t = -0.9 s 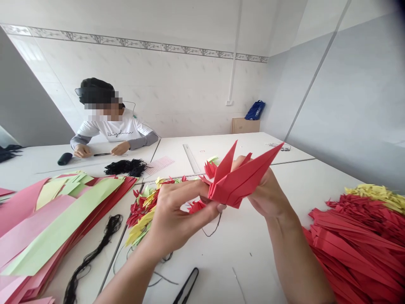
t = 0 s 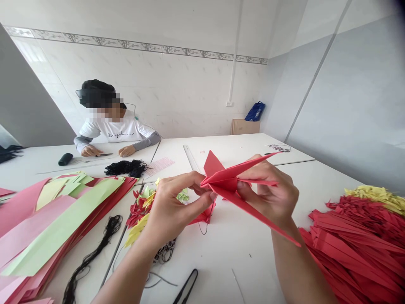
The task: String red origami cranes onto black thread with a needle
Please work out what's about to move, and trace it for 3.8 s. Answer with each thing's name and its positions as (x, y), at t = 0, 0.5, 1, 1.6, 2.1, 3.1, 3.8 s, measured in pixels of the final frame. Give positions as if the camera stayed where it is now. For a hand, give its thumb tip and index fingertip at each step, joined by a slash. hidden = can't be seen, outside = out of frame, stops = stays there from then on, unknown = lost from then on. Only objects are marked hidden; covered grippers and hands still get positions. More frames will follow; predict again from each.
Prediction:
red origami crane: (225, 182) (230, 179) (223, 186) (211, 179) (212, 180) (211, 180) (211, 176)
left hand: (215, 192)/(215, 195) (212, 196)/(214, 196) (217, 195)/(217, 192) (207, 180)/(207, 181) (209, 182)/(207, 184) (211, 183)/(210, 182) (211, 185)/(212, 181)
right hand: (237, 182)/(236, 182) (229, 183)/(232, 178) (220, 172)/(214, 165) (224, 182)/(222, 170) (224, 183)/(224, 171) (224, 183)/(222, 172) (221, 184)/(227, 164)

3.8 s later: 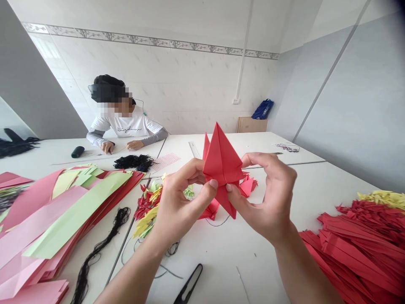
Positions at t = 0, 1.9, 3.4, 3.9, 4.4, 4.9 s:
red origami crane: (222, 172) (207, 167) (215, 174) (217, 175) (217, 175) (214, 173)
black thread snips: (189, 286) hidden (242, 179) stops
left hand: (222, 181)/(222, 177) (196, 172)/(201, 137) (201, 175)/(212, 145) (201, 175)/(217, 144) (201, 175)/(213, 144) (197, 175)/(211, 142)

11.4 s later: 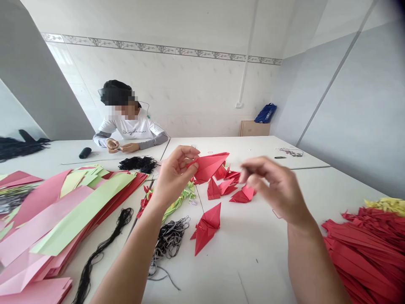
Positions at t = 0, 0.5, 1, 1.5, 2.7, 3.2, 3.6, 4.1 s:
red origami crane: (208, 166) (206, 166) (204, 162) (199, 155) (191, 159) (199, 158) (202, 163) (195, 162)
red origami crane: (207, 227) (205, 225) (205, 225) (243, 210) (231, 230) (206, 217) (238, 224) (200, 218)
black thread snips: (248, 173) outside (185, 294) stops
left hand: (199, 166)/(198, 155) (196, 166)/(196, 153) (193, 163)/(192, 149) (195, 164)/(201, 153) (182, 161)/(191, 142) (186, 166)/(202, 148) (189, 166)/(201, 161) (187, 162)/(192, 161)
right hand: (246, 179)/(239, 173) outside/(180, 299) (201, 190)/(200, 195) (235, 174)/(231, 178) (237, 175)/(241, 182) (240, 170)/(244, 178) (243, 166)/(242, 173) (240, 169)/(238, 179)

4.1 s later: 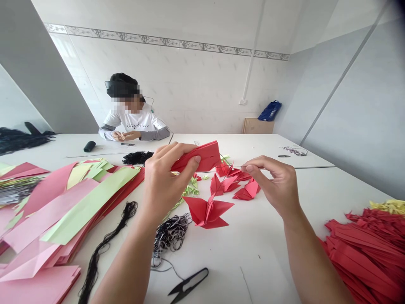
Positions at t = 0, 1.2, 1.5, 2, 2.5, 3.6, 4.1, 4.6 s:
red origami crane: (202, 157) (202, 154) (201, 155) (220, 176) (221, 177) (255, 211) (260, 215) (260, 228)
red origami crane: (208, 213) (238, 210) (218, 216) (193, 218) (209, 215) (235, 213) (249, 223) (245, 225)
red origami crane: (216, 187) (216, 187) (216, 187) (216, 187) (216, 187) (216, 187) (224, 186) (226, 202)
needle with black thread: (239, 166) (233, 164) (233, 166) (267, 160) (292, 150) (300, 148) (308, 137) (273, 146)
left hand: (195, 157)/(200, 156) (207, 160)/(207, 151) (197, 154)/(193, 164) (212, 169)/(209, 178) (213, 173)/(206, 177) (216, 185)/(223, 183) (214, 184)/(217, 186) (217, 191)/(220, 182)
right hand: (249, 166)/(246, 175) (247, 163)/(247, 166) (247, 163)/(248, 166) (274, 153)/(277, 155) (315, 145)/(321, 147) (330, 140)/(336, 142) (297, 143)/(298, 145) (274, 151)/(271, 157)

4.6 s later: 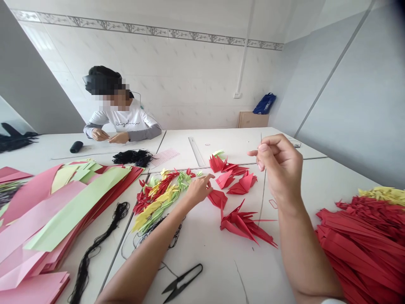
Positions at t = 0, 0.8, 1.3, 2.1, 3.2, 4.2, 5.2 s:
red origami crane: (233, 224) (230, 233) stops
red origami crane: (218, 199) (214, 197) (196, 164) (187, 163) hidden hidden hidden
needle with black thread: (261, 140) (241, 149) (224, 165) (221, 166) hidden hidden hidden
left hand: (211, 187)/(214, 178) (212, 191)/(212, 192) (197, 160)/(196, 164) (193, 160)/(194, 162) (208, 168)/(202, 160) (218, 176)/(219, 177) (215, 172)/(216, 174)
right hand: (261, 145)/(259, 151) (243, 154)/(243, 158) (236, 164)/(229, 168) (235, 166)/(229, 171) (217, 172)/(216, 170) (219, 182)/(222, 178) (216, 182)/(221, 185)

